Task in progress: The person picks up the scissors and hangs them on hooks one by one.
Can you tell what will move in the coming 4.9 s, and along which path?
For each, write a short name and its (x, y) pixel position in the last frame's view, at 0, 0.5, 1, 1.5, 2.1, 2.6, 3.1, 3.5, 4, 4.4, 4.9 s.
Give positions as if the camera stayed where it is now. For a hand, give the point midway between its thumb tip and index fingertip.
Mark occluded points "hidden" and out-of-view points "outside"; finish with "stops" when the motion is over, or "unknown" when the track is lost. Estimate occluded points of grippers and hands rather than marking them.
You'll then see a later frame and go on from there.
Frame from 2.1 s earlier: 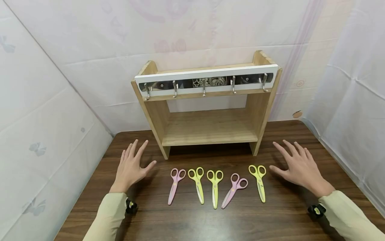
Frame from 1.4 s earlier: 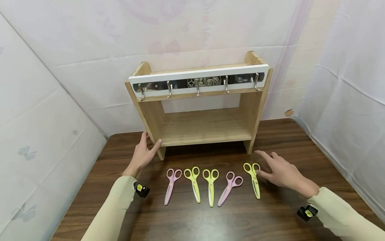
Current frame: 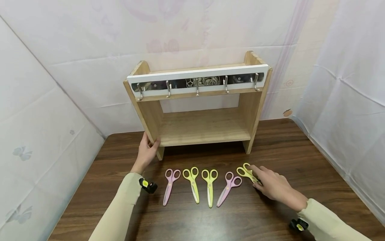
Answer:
yellow scissors: (250, 175) (252, 177) (253, 175) (256, 170) (258, 135) (260, 109) (261, 104) (261, 105) (259, 105) (256, 105) (254, 105)
right hand: (247, 178) (256, 182) (259, 183) (263, 176) (266, 139) (267, 117) (266, 113) (265, 114) (262, 115) (258, 114) (254, 116)

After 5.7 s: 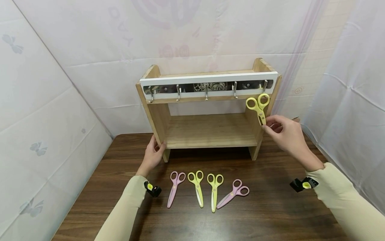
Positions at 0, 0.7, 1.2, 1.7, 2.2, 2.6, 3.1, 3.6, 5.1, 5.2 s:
pink scissors: (233, 193) (233, 193) (233, 193) (233, 193) (231, 195) (231, 196) (237, 191) (237, 189) (239, 186) (239, 185)
right hand: (260, 124) (260, 126) (257, 147) (233, 177) (224, 193) (224, 196) (231, 193) (233, 191) (247, 190) (247, 189)

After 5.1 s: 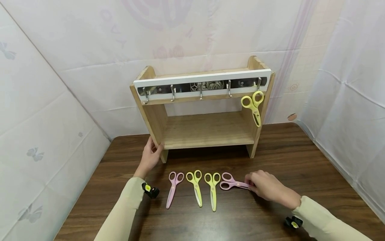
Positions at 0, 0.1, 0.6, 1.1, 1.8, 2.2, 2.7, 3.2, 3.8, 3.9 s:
pink scissors: (236, 184) (236, 184) (242, 167) (242, 143) (239, 115) (238, 110) (237, 111) (234, 111) (230, 111) (230, 111)
right hand: (245, 188) (245, 187) (251, 168) (252, 143) (249, 122) (247, 120) (245, 122) (240, 125) (233, 127) (233, 126)

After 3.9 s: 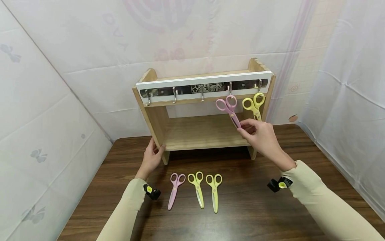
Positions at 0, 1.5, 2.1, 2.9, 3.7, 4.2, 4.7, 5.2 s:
right hand: (234, 128) (230, 129) (230, 130) (218, 162) (207, 194) (207, 197) (207, 197) (214, 197)

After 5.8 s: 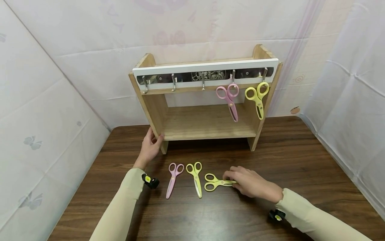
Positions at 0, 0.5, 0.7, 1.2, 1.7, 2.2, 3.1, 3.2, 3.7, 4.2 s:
yellow scissors: (220, 183) (219, 179) (220, 175) (220, 174) (220, 175) (220, 175) (224, 169) (224, 167) (221, 152) (217, 132)
right hand: (225, 185) (223, 180) (224, 178) (225, 177) (225, 178) (225, 178) (230, 169) (230, 166) (227, 150) (225, 133)

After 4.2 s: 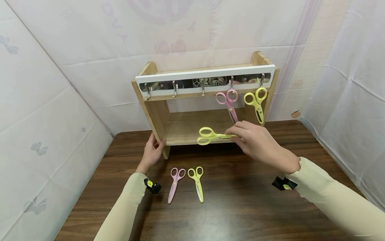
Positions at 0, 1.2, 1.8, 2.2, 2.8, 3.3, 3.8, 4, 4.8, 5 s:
yellow scissors: (217, 136) (209, 110) (209, 110) (208, 110) (206, 110) stops
right hand: (225, 137) (215, 121) (214, 122) (212, 122) (208, 121) (206, 122) (205, 123) (205, 124) (207, 127) (207, 135)

